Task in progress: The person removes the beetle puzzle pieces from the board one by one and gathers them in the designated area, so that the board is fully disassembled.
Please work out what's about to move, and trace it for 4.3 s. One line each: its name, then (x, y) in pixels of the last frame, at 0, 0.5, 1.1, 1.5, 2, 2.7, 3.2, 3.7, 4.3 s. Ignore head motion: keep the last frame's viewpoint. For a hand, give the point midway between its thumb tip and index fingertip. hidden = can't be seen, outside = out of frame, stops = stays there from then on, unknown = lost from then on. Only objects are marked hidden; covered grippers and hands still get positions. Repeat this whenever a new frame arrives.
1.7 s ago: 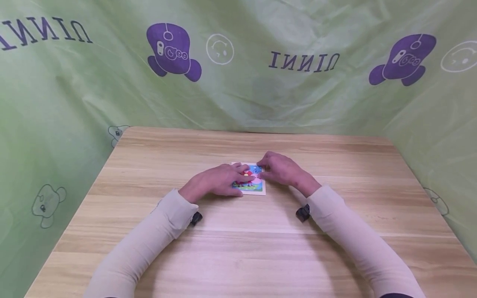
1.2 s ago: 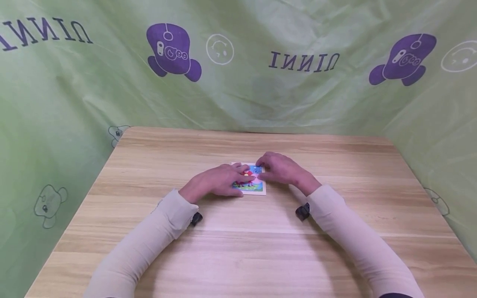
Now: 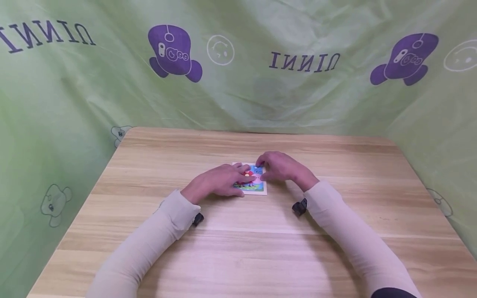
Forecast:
blue corner puzzle piece: (258, 170) (257, 169) (258, 169) (258, 169) (258, 169) (259, 168) (258, 168) (259, 167) (259, 160)

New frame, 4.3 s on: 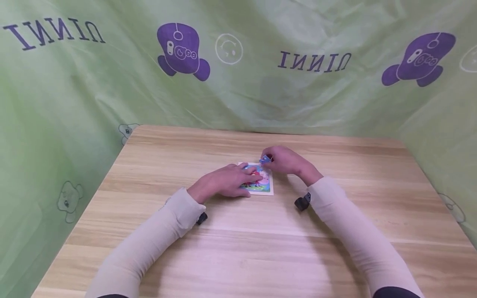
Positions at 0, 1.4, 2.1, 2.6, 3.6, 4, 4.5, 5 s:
blue corner puzzle piece: (265, 160) (299, 159) (320, 161) (328, 164) (331, 165) stops
right hand: (262, 166) (299, 156) (324, 159) (331, 161) (335, 164) (334, 162) (313, 162) (286, 167)

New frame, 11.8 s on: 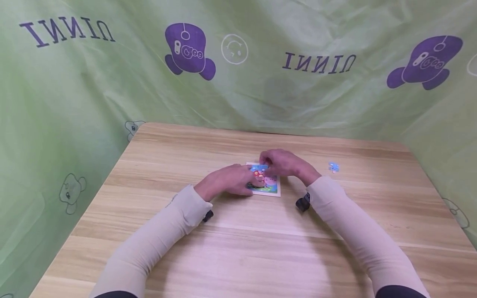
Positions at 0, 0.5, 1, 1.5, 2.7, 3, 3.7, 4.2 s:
blue and red edge puzzle piece: (262, 168) (261, 169) (261, 168) (263, 166) (300, 158) (309, 160) (320, 161) (320, 161)
right hand: (263, 171) (263, 171) (264, 169) (268, 165) (304, 157) (313, 158) (324, 160) (324, 160)

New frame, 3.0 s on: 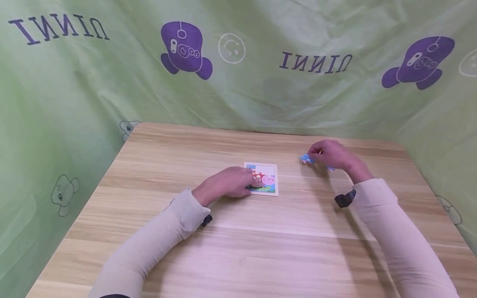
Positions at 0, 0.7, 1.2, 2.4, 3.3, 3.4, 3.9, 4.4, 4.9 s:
blue and red edge puzzle piece: (306, 159) (317, 161) (317, 161) (319, 161) stops
left hand: (257, 190) (257, 191) (258, 188) (259, 195) (261, 193) (262, 193) (269, 197) stops
right hand: (310, 157) (321, 159) (321, 159) (323, 159) (309, 159) (305, 159) (281, 161) (261, 163) (259, 166)

